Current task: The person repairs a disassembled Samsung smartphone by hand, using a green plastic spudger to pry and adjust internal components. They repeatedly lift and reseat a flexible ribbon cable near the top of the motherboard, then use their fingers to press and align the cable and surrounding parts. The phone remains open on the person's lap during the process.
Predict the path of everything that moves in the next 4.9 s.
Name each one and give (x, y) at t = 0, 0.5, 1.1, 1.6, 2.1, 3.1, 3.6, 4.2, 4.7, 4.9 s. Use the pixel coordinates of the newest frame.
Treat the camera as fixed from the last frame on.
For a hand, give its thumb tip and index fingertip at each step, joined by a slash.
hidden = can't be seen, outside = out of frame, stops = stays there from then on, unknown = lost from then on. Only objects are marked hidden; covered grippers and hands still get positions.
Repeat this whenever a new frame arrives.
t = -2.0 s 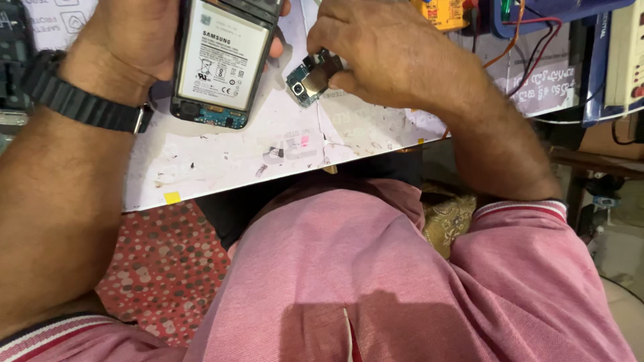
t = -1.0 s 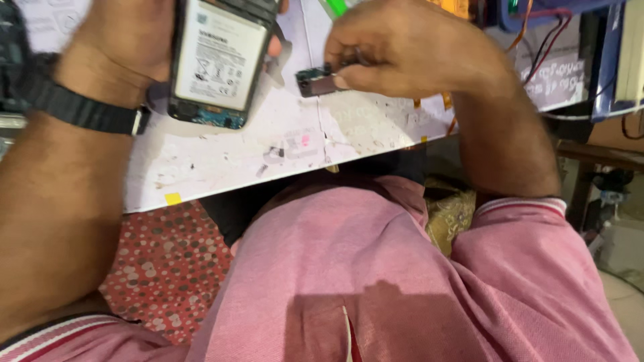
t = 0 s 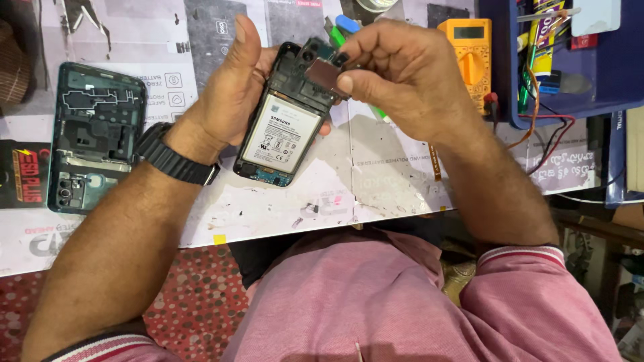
opened Samsung phone with white battery: (285, 115) (284, 113) (283, 113) (289, 117) (288, 116) (295, 118) (297, 114) (296, 119) (297, 120) (292, 114)
phone motherboard with metal shield: (323, 69) (309, 78) (308, 78) (315, 77) (301, 74) (308, 81) (312, 76) (312, 80) (307, 76) (304, 74)
left hand: (232, 20)/(335, 77) (242, 26)/(329, 77) (256, 31)/(324, 89) (302, 86)/(324, 92) (309, 96)/(336, 68) (319, 86)/(314, 69) (298, 85)/(300, 73) (303, 79)/(296, 79) (313, 88)/(314, 76) (303, 79)/(302, 66)
right hand: (342, 81)/(338, 60) (326, 87)/(326, 54) (323, 92)/(330, 68) (320, 95)/(328, 56) (326, 103)/(324, 61) (327, 107)/(321, 73) (330, 107)/(323, 69) (324, 92)/(327, 83) (329, 92)/(342, 89) (388, 80)/(399, 78)

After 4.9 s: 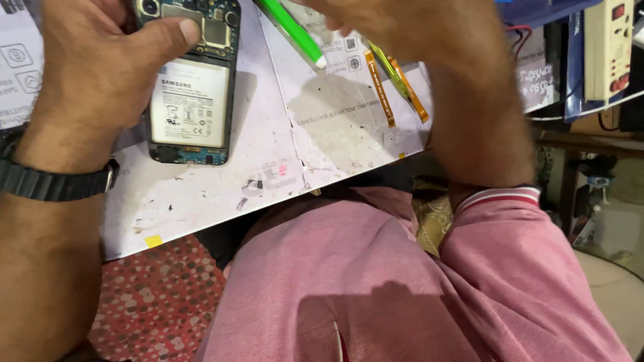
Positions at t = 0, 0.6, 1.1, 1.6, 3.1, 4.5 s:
opened Samsung phone with white battery: (191, 74) (188, 75) (191, 83) (198, 92) (204, 108) (216, 116)
phone motherboard with metal shield: (191, 16) (184, 20) (195, 26) (211, 37) (200, 40) hidden
yellow-green precision screwdriver: (390, 72) (390, 72) (372, 49) (399, 61) (359, 41) outside
left hand: (193, 24)/(185, 6) (198, 26)/(198, 9) (188, 36)/(180, 8) (176, 6)/(189, 21) (189, 70)/(166, 32) (257, 64)/(250, 49)
right hand: (305, 11)/(322, 7) (402, 57)/(399, 46) (384, 69)/(389, 52) (402, 73)/(400, 38) (352, 51)/outside outside

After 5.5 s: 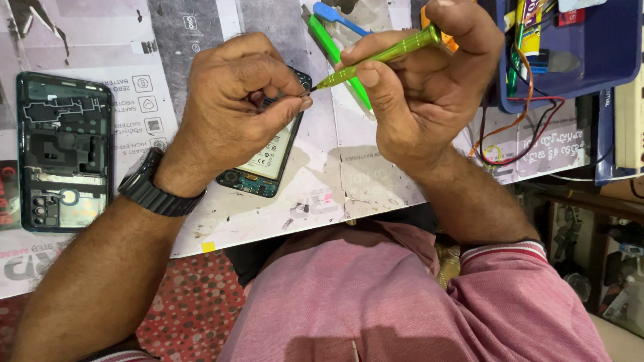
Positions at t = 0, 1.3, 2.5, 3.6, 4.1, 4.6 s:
opened Samsung phone with white battery: (276, 141) (276, 141) (276, 141) (264, 125) stops
phone motherboard with metal shield: (301, 83) (301, 83) (301, 83) (288, 83) stops
yellow-green precision screwdriver: (380, 58) (384, 86) (364, 78) (349, 76) (347, 77) (329, 94)
left hand: (322, 90)/(310, 90) (317, 114)/(296, 105) (274, 78)/(263, 55) (280, 85)/(265, 61) stops
right hand: (366, 68)/(445, 13) (369, 96)/(449, 48) (358, 87)/(407, 39) (344, 86)/(377, 38) (342, 88)/(375, 40) (325, 109)/(345, 66)

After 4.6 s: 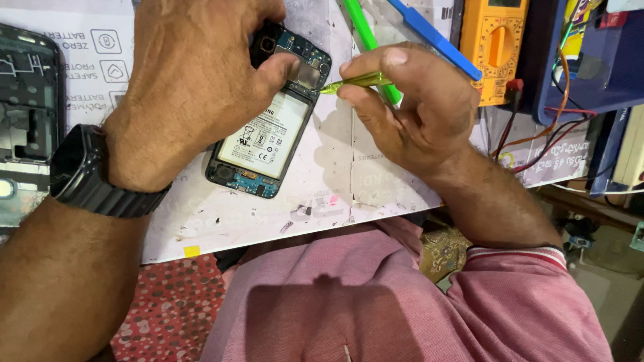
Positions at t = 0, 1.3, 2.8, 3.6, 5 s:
phone motherboard with metal shield: (298, 58) (293, 57) (297, 54) (278, 29) (283, 25)
yellow-green precision screwdriver: (359, 81) (335, 92) (333, 93) (355, 84) hidden
left hand: (289, 61)/(276, 27) (288, 66)/(275, 25) (293, 65)/(275, 24) (287, 51)/(281, 12) (288, 45)/outside
right hand: (346, 96)/(393, 52) (348, 88)/(355, 65) (347, 90)/(347, 74) (358, 81)/(357, 46) (348, 93)/(347, 67)

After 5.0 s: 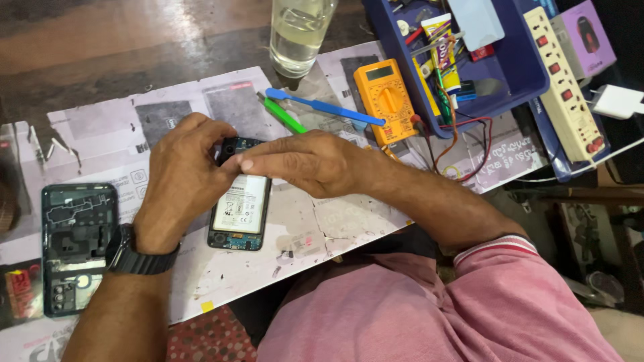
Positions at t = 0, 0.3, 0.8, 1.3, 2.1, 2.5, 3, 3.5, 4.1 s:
opened Samsung phone with white battery: (241, 194) (242, 194) (241, 193) (234, 189) (235, 189) (235, 189) (236, 188) (234, 192) (228, 189)
yellow-green precision screwdriver: hidden hidden hidden (255, 169) hidden hidden hidden hidden (269, 154)
left hand: (244, 158)/(233, 134) (237, 159)/(233, 135) (245, 154)/(231, 134) (243, 156)/(225, 140) (241, 155)/(226, 137) (238, 150)/(226, 131) (239, 154)/(227, 134) (240, 152)/(226, 135) (235, 153)/(213, 128)
right hand: (269, 175)/(247, 164) (271, 172)/(246, 160) (265, 173)/(248, 158) (257, 175)/(243, 154) (263, 167)/(243, 149) (256, 170)/(238, 148) (256, 164)/(242, 140) (256, 167)/(237, 143) (273, 168)/(281, 150)

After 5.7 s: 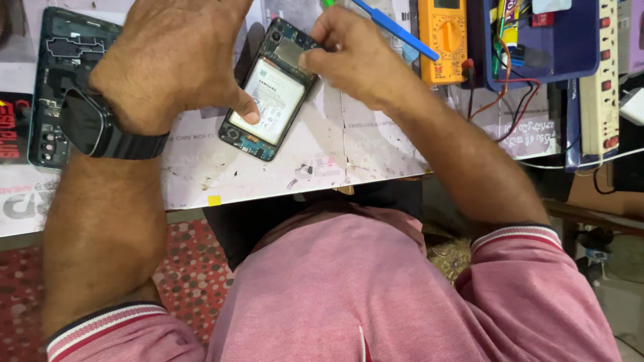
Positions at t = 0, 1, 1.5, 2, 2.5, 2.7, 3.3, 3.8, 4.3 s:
opened Samsung phone with white battery: (273, 90) (296, 71) (295, 68) (298, 69) (292, 68) (291, 68) stops
phone motherboard with metal shield: (291, 49) (305, 23) (302, 25) (305, 30) stops
left hand: (252, 113)/(258, 2) (276, 51)/(285, 46) (272, 50)/(277, 51) (273, 53)/(274, 57) (270, 51)/(275, 44) stops
right hand: (303, 61)/(315, 48) (318, 47)/(312, 3) (310, 61)/(310, 5) (312, 65)/(312, 9) (304, 78)/outside (303, 77)/(301, 0) (303, 77)/(301, 5) (303, 78)/(300, 7) (298, 60)/(300, 20)

